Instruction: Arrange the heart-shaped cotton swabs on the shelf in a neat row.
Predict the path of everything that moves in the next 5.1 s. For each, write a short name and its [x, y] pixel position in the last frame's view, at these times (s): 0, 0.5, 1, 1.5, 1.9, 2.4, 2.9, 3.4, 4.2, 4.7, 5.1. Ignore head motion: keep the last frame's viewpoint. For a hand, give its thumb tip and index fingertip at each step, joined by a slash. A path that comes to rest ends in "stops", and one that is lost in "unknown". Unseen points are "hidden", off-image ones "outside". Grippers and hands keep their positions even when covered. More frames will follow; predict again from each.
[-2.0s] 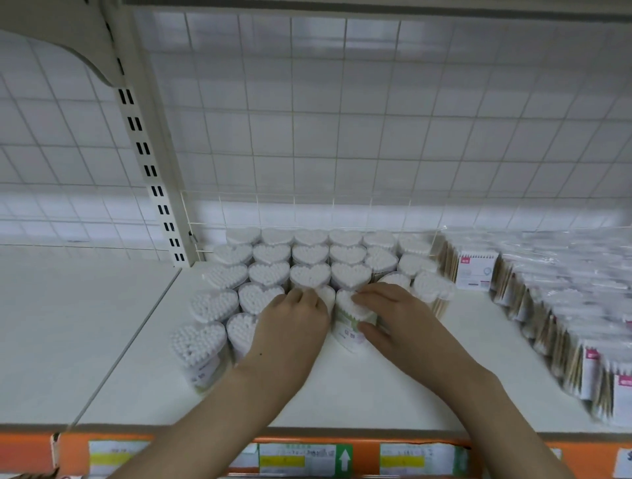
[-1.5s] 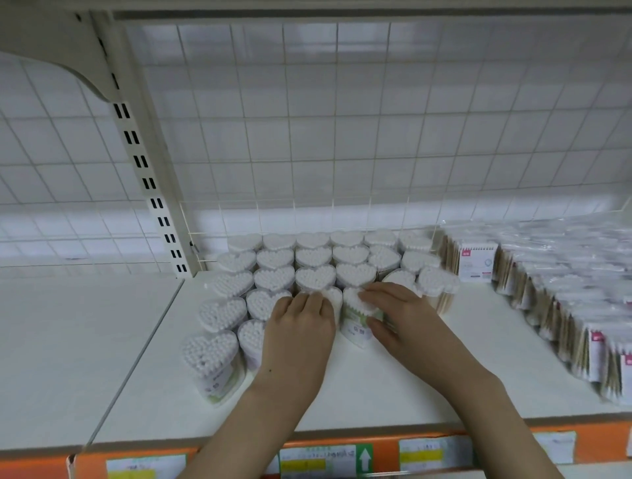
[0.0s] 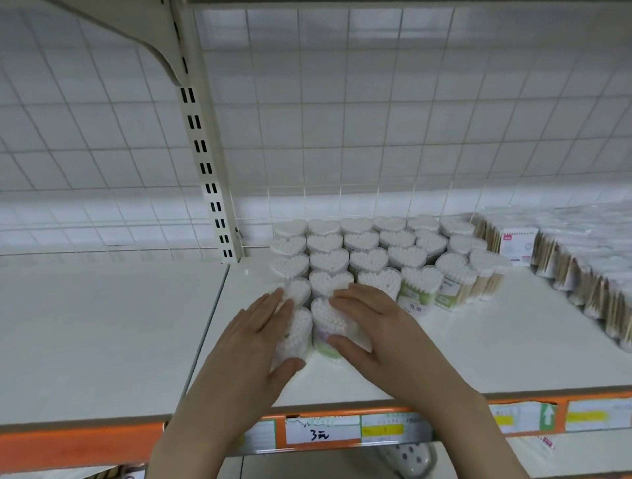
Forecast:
left hand: [306, 362]/[296, 301] [379, 335]/[358, 281] [486, 333]/[464, 286] [482, 260]/[460, 236] [451, 219]/[435, 203] [442, 229]/[433, 216] [437, 210]/[425, 203] [447, 226]/[425, 211] [450, 213]/[426, 199] [444, 228]/[430, 207] [438, 230]/[422, 217]
right hand: [329, 337]/[328, 303] [423, 323]/[414, 295] [550, 309]/[521, 280] [513, 264]/[495, 236] [468, 211]/[458, 195] [440, 233]/[474, 220] [454, 205]/[475, 205] [456, 212]/[460, 215] [454, 210]/[460, 212] [460, 228]/[449, 214] [460, 231]/[446, 216]

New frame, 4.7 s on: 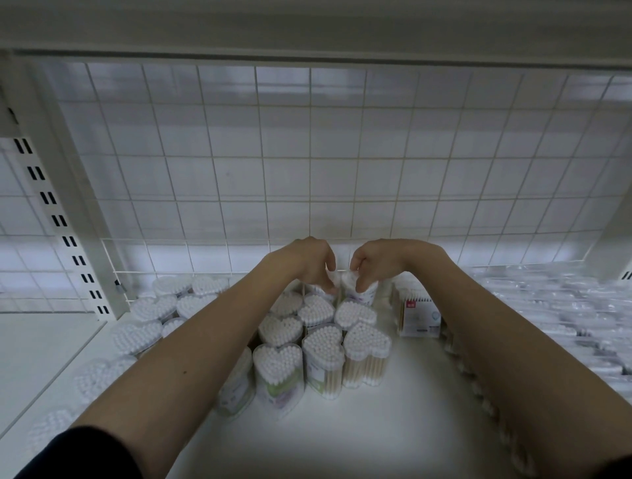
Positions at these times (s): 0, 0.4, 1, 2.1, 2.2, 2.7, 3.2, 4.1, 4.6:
heart-shaped cotton swab box: [316, 313] [316, 313] [316, 313] [318, 314] [319, 314] [323, 315] [327, 311] stops
heart-shaped cotton swab box: [355, 316] [355, 316] [355, 316] [357, 315] [357, 315] [362, 322] [367, 316] stops
left hand: [338, 291]/[333, 265] [333, 292]/[326, 274] [331, 290]/[319, 282] [321, 314]/[321, 289] [322, 315]/[323, 291] [318, 314]/[334, 295] [335, 315]/[337, 292] [340, 302]/[333, 283] [340, 314]/[333, 295]
right hand: [354, 292]/[351, 274] [353, 296]/[350, 275] [354, 291]/[350, 274] [337, 321]/[359, 309] [342, 322]/[354, 304] [360, 304]/[367, 302] [352, 318]/[366, 301] [360, 303]/[371, 289] [371, 320]/[362, 302]

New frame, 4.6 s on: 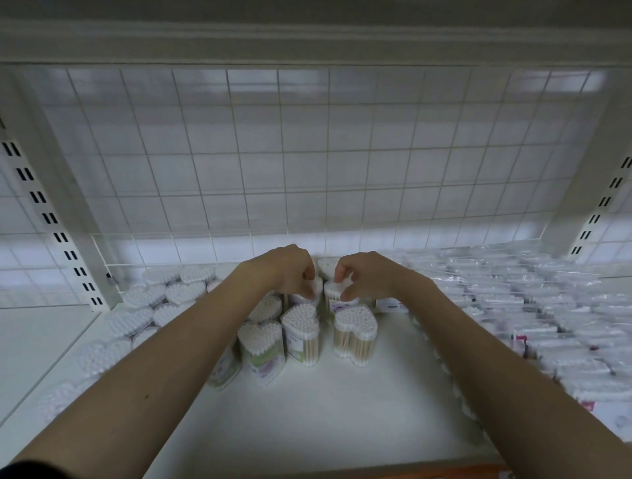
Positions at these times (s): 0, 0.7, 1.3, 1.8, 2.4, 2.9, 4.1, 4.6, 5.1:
heart-shaped cotton swab box: [301, 334] [301, 334] [301, 334] [301, 334] [306, 338] [313, 343] [315, 341] [312, 332] [311, 323]
heart-shaped cotton swab box: [355, 334] [355, 334] [355, 334] [355, 334] [356, 341] [360, 346] [350, 344] [342, 330] [341, 321]
left hand: [316, 295]/[310, 278] [315, 293]/[303, 283] [312, 289]/[303, 282] [310, 289]/[311, 278] [300, 340]/[303, 320] [303, 332]/[311, 315] [292, 363]/[311, 339] [289, 362]/[302, 347] [288, 349]/[302, 335]
right hand: [344, 298]/[336, 283] [350, 300]/[336, 281] [343, 290]/[336, 274] [360, 280]/[355, 275] [350, 334]/[341, 299] [359, 348]/[350, 305] [363, 337]/[349, 316] [349, 331]/[348, 308] [346, 322]/[346, 300]

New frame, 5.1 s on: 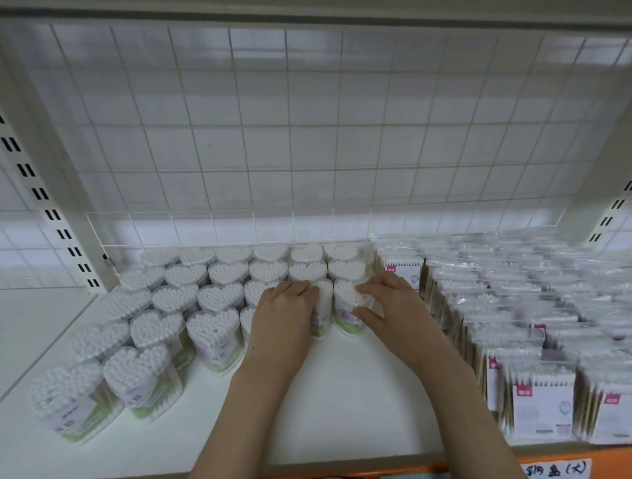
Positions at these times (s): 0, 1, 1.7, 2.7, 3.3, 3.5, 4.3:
left hand: [294, 334]/[309, 320] [319, 284]/[315, 283] [322, 254]/[313, 263] [325, 274]/[317, 277] [327, 278]/[316, 257] [321, 337]/[318, 302] [301, 351]/[305, 304]
right hand: [355, 307]/[355, 284] [361, 269]/[347, 258] [345, 254]/[353, 268] [354, 274]/[348, 272] [356, 280]/[347, 267] [356, 299]/[350, 274] [344, 314]/[337, 289]

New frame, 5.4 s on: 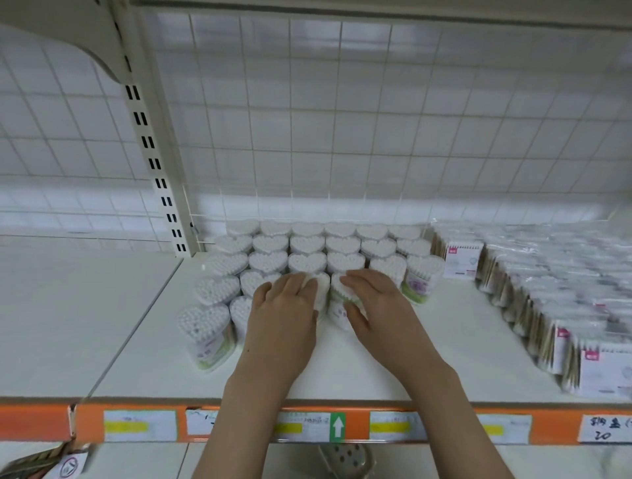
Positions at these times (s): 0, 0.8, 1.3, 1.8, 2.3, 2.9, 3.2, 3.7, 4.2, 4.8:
left hand: [306, 336]/[310, 299] [191, 361]/[210, 323] [194, 363]/[211, 323] [266, 342]/[277, 310] [529, 349]/[517, 304] [628, 382]/[585, 352] [601, 388]/[569, 374] [615, 385]/[561, 315] [601, 376]/[592, 296] [616, 382]/[579, 275]
right hand: [351, 306]/[343, 283] [253, 340]/[247, 312] [254, 339]/[246, 310] [302, 325]/[296, 296] [551, 339]/[538, 307] [620, 391]/[613, 337] [616, 371]/[608, 320] [612, 380]/[613, 326] outside outside

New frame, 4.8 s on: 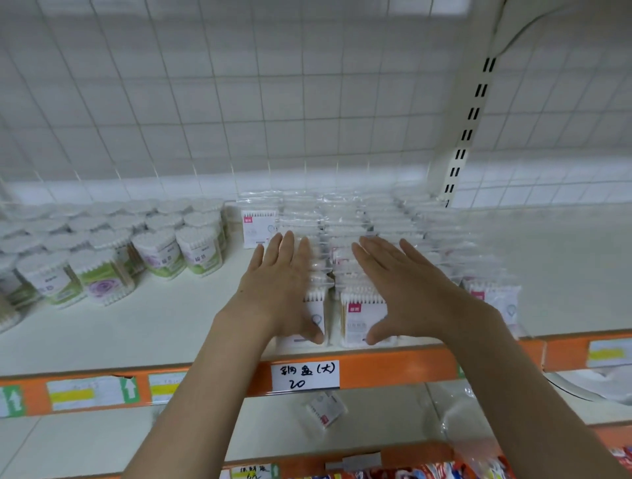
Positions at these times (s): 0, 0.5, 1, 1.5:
left hand: [326, 330]/[306, 229] [332, 329]/[310, 237] [382, 337]/[360, 231] [387, 313]/[369, 236]
right hand: [359, 334]/[350, 235] [353, 331]/[342, 238] [398, 329]/[390, 229] [419, 324]/[409, 237]

